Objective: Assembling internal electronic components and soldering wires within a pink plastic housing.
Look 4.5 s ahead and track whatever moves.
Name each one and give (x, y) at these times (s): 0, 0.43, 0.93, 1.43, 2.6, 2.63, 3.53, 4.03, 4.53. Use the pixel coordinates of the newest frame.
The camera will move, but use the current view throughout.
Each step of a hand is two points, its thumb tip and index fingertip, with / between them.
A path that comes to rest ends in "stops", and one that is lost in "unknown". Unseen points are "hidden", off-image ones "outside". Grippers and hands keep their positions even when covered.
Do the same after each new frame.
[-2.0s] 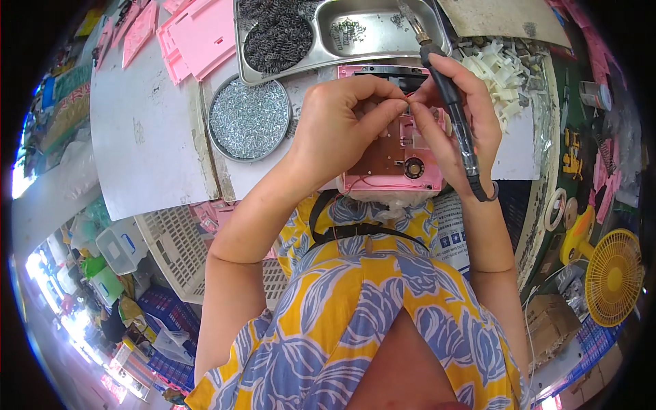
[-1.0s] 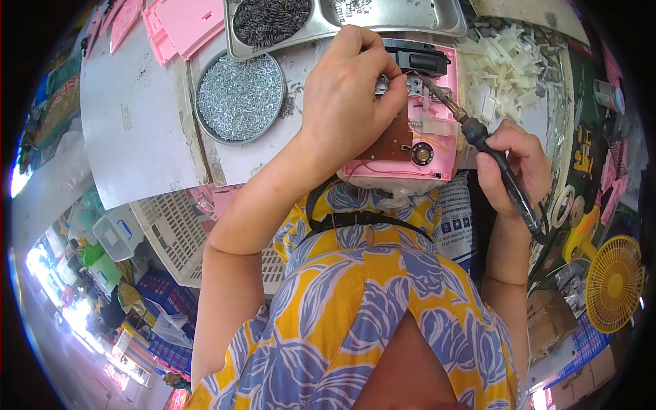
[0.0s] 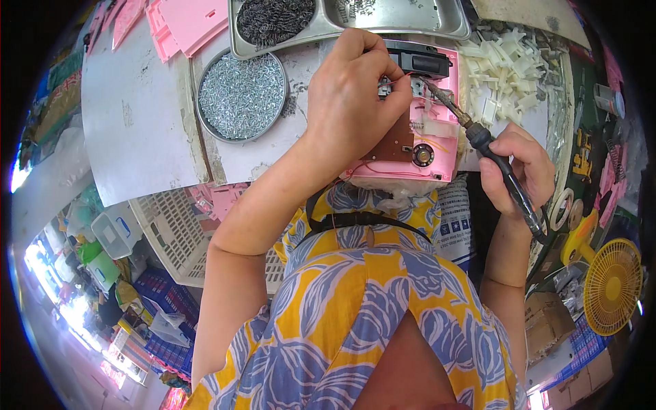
black-handled soldering iron: (481, 139) (477, 135) (484, 141) (495, 143) (490, 139) (489, 139) (482, 136) (474, 130) (473, 129)
right hand: (479, 159)/(494, 141) (475, 154)/(491, 138) (482, 158)/(499, 141) (491, 157)/(507, 143) (490, 157)/(503, 140) (489, 156)/(502, 140) (483, 155)/(497, 138) (475, 147)/(487, 130) (473, 146)/(486, 129)

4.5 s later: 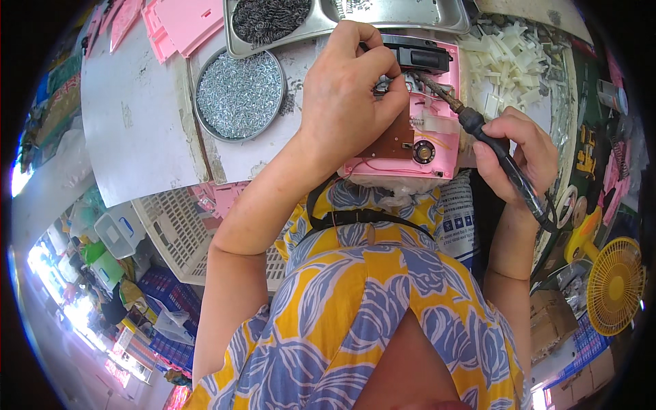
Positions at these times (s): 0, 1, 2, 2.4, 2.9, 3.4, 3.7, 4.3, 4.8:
black-handled soldering iron: (475, 125) (489, 135) (497, 142) (492, 138) (487, 132) (476, 124) (476, 124) (488, 134) (496, 139)
right hand: (475, 142)/(488, 124) (488, 153)/(503, 135) (496, 158)/(511, 142) (492, 155)/(506, 139) (486, 151)/(501, 134) (475, 140)/(488, 124) (476, 140)/(489, 123) (490, 151)/(503, 137) (494, 157)/(510, 140)

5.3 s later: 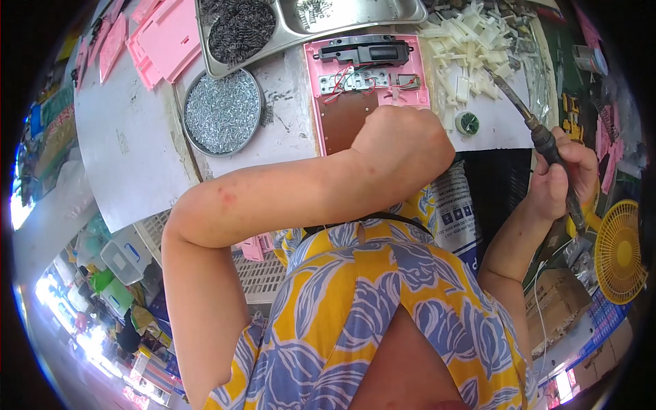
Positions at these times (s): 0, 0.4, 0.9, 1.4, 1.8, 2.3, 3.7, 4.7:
black-handled soldering iron: (542, 138) (563, 138) (539, 131) (529, 109) (441, 88) (440, 90) (481, 180) (477, 176)
left hand: (406, 156)/(411, 145) (392, 119)/(392, 113) (396, 142)/(401, 128) (399, 140)/(402, 130) (397, 131)/(394, 125) (398, 128)/(393, 124) (396, 136)/(398, 128) (398, 135)/(402, 123)
right hand: (554, 168)/(564, 144) (571, 165)/(582, 147) (547, 153)/(558, 130) (520, 144)/(537, 110) (418, 129)/(432, 82) (417, 127)/(433, 82) (485, 191)/(488, 171) (479, 187)/(482, 168)

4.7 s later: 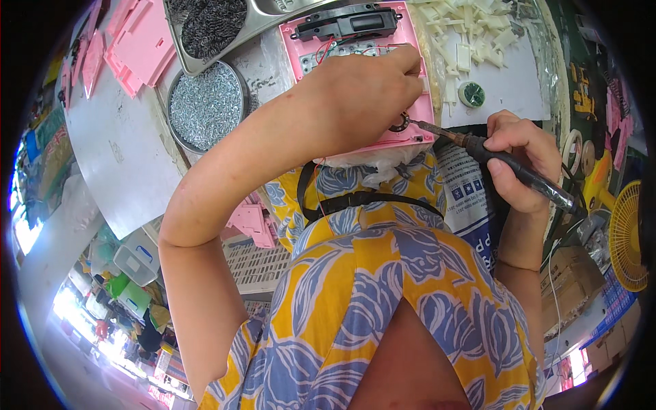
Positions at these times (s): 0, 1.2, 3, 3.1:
right hand: (489, 165)/(491, 143) (496, 169)/(497, 145) (627, 132)/(620, 123) (627, 132)/(619, 120)

